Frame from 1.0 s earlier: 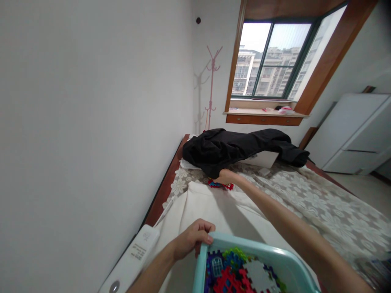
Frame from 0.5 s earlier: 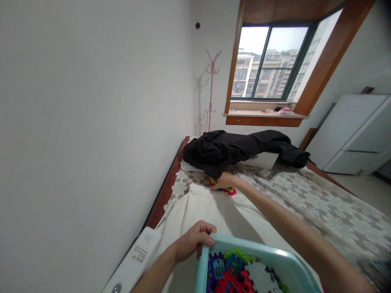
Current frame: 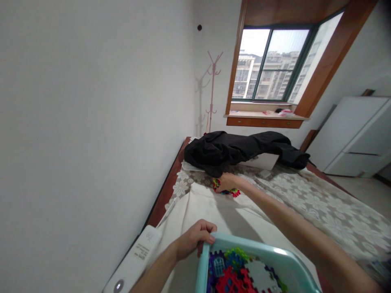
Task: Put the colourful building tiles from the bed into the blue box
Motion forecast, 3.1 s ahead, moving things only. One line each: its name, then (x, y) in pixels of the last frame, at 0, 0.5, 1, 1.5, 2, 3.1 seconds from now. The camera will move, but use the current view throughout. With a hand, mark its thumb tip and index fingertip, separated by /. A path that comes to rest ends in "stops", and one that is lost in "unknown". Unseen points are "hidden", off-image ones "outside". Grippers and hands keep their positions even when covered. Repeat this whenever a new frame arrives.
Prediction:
bunch of colourful building tiles: (225, 188) (230, 185) (252, 285) (240, 273) stops
left hand: (214, 243)/(209, 243) (215, 243)/(209, 241) (217, 241)/(210, 239) (217, 238)/(209, 238) (213, 213)/(207, 229) (248, 212)/(245, 215)
right hand: (217, 192)/(212, 179) (227, 191)/(222, 180) outside/(226, 261) (319, 239)/(278, 225) (250, 229)/(258, 235) (257, 222)/(252, 216)

